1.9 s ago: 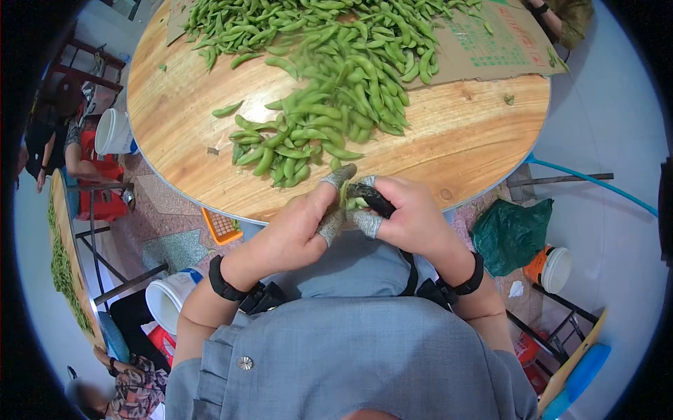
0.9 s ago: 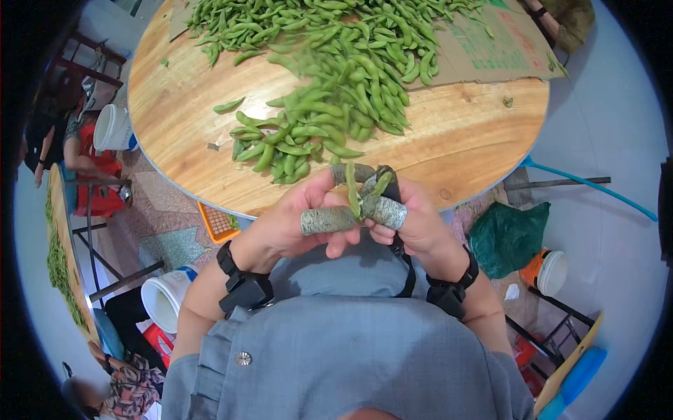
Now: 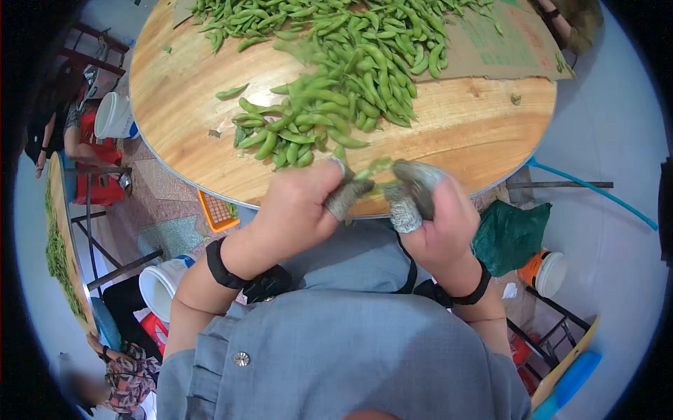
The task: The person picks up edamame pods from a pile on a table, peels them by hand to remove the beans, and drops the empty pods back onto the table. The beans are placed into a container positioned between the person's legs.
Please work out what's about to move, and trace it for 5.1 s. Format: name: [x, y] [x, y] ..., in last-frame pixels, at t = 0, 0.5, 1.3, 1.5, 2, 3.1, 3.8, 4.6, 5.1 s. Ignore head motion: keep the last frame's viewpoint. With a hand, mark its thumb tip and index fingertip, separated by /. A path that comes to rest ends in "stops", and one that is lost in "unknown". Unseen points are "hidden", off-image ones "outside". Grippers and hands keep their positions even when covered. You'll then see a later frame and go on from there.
small black hand tool: [416, 191] [382, 220] [387, 242] [387, 246] [384, 191] [382, 188] [386, 185] [402, 182] [388, 197]
green edamame pod: [373, 173] [345, 256] hidden hidden hidden hidden hidden hidden hidden
green edamame pod: [340, 153] [340, 153] [350, 174] [353, 179] [359, 191] [359, 183] [365, 173] [358, 176] [367, 209]
left hand: [354, 187]/[332, 188] [333, 249]/[328, 240] [336, 191]/[346, 175] [333, 190]/[340, 174] [338, 196]/[348, 183] [348, 201]/[347, 186] [349, 190]/[344, 184] [348, 187]/[356, 190] [343, 224]/[355, 218]
right hand: [391, 192]/[403, 166] [361, 248]/[363, 233] [371, 237]/[358, 212] [381, 257]/[376, 242] [374, 199]/[377, 183] [378, 205]/[360, 172] [380, 204]/[365, 169] [382, 192]/[375, 171] [378, 212]/[386, 198]

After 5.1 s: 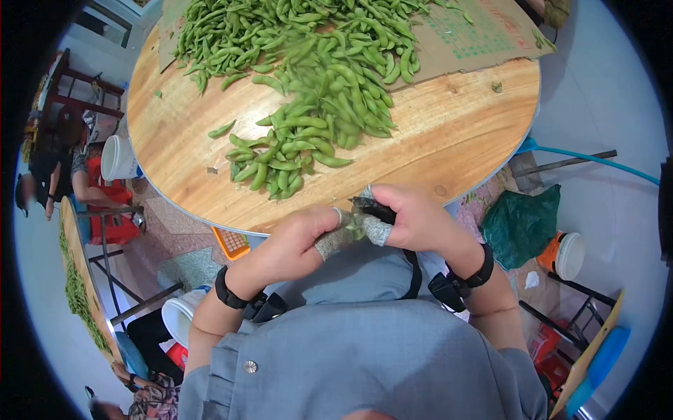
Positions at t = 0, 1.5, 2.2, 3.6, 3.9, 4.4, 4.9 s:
small black hand tool: [374, 209] [356, 181] [388, 195] [363, 189] [365, 190] [373, 192] [372, 203]
green edamame pod: [332, 161] [332, 161] [356, 185] [335, 188] [343, 195] [334, 188] [351, 196]
left hand: [335, 241]/[345, 233] [271, 220]/[273, 210] [351, 209]/[362, 200] [327, 185]/[331, 201] [330, 227]/[332, 215] [317, 209]/[327, 188] [331, 212]/[331, 181]
right hand: [367, 224]/[372, 210] [353, 193]/[348, 174] [381, 215]/[366, 182] [359, 202]/[342, 188] [363, 208]/[370, 189] [367, 211]/[371, 191] [359, 216]/[362, 198]

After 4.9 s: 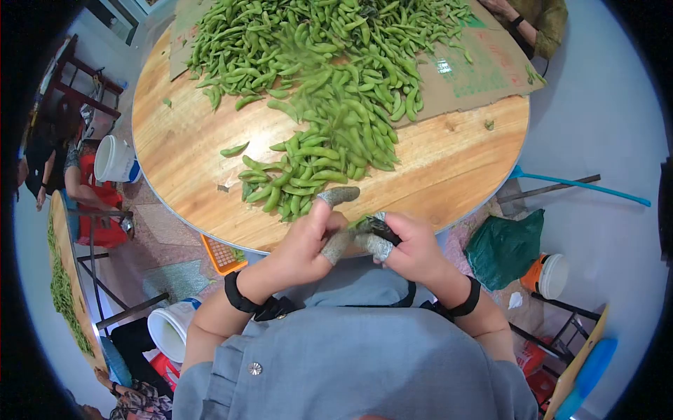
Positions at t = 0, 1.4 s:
small black hand tool: [381, 230] [390, 201]
left hand: [345, 237]/[346, 210] [349, 187]/[358, 178]
right hand: [368, 241]/[372, 226] [372, 213]/[374, 191]

